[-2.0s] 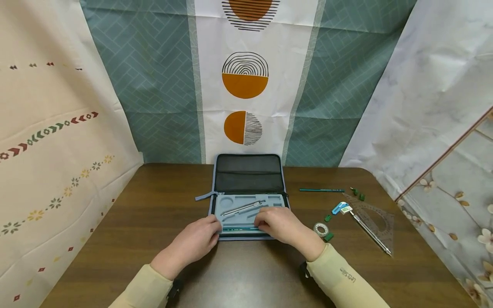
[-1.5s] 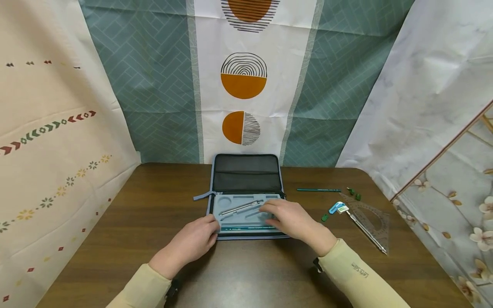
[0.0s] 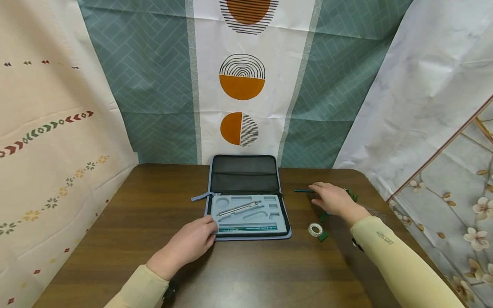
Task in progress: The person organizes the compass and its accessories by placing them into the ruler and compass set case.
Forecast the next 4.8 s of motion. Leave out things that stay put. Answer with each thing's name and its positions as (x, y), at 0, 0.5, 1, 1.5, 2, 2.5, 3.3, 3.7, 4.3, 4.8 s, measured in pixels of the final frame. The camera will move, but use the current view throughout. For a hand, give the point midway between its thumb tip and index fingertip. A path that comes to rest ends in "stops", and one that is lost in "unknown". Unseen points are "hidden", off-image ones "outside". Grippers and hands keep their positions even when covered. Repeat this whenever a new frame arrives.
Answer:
green pencil: (313, 191) (315, 191) (315, 191) (315, 193) (316, 195) (315, 195) (301, 191) (296, 194) (274, 202) (258, 214)
right hand: (309, 195) (317, 194) (319, 195) (321, 195) (322, 196) (320, 195) (308, 194) (301, 198) (281, 205) (264, 216)

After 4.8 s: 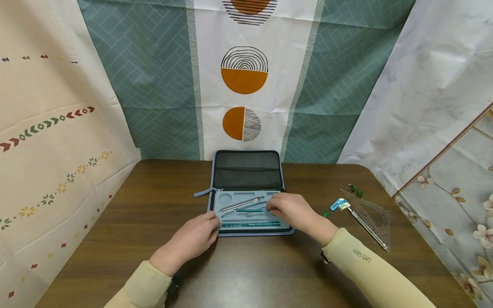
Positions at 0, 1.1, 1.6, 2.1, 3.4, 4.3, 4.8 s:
green pencil: (260, 210) (248, 222) stops
right hand: (267, 212) (254, 222) (253, 222) (253, 223) (256, 218) (301, 210) (308, 222)

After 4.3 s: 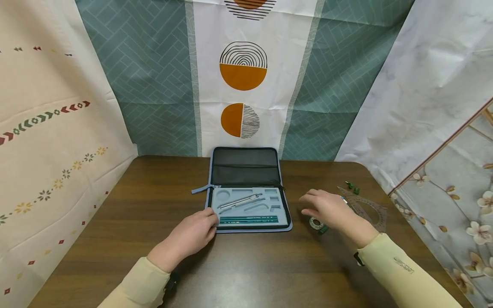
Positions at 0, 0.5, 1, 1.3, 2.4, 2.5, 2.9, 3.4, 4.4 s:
small tape roll: (316, 223) (316, 223) (316, 221) (316, 221) (303, 211) (299, 209) (282, 204) (264, 199) (229, 196)
right hand: (299, 208) (306, 219) (307, 223) (307, 223) (295, 214) (291, 212) (275, 207) (257, 201) (224, 199)

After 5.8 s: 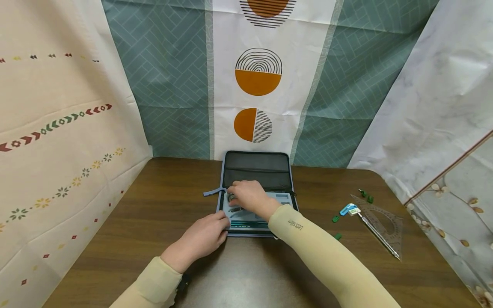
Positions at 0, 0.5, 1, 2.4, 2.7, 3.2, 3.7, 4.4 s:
right hand: (225, 200) (227, 202) (243, 201) (318, 205) (329, 210) (334, 219) stops

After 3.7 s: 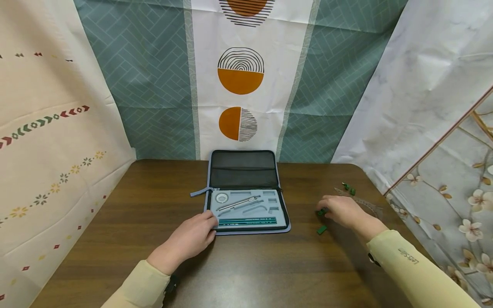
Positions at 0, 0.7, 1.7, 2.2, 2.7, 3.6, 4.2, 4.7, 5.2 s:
small green plastic piece: (320, 213) (322, 212) (315, 209) (298, 201) (274, 196) (241, 192) (236, 192) stops
right hand: (320, 216) (321, 215) (315, 212) (296, 205) (272, 198) (238, 195) (234, 194) stops

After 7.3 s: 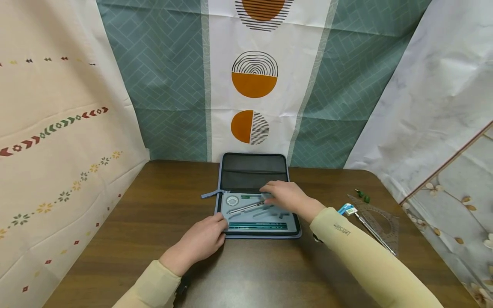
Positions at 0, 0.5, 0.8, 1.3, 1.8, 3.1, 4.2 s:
green rectangular block: hidden (333, 239) (333, 239) (333, 239) hidden (331, 236) (327, 230)
right hand: (261, 198) (276, 204) (291, 211) (308, 222) (321, 234) (327, 241) (325, 234)

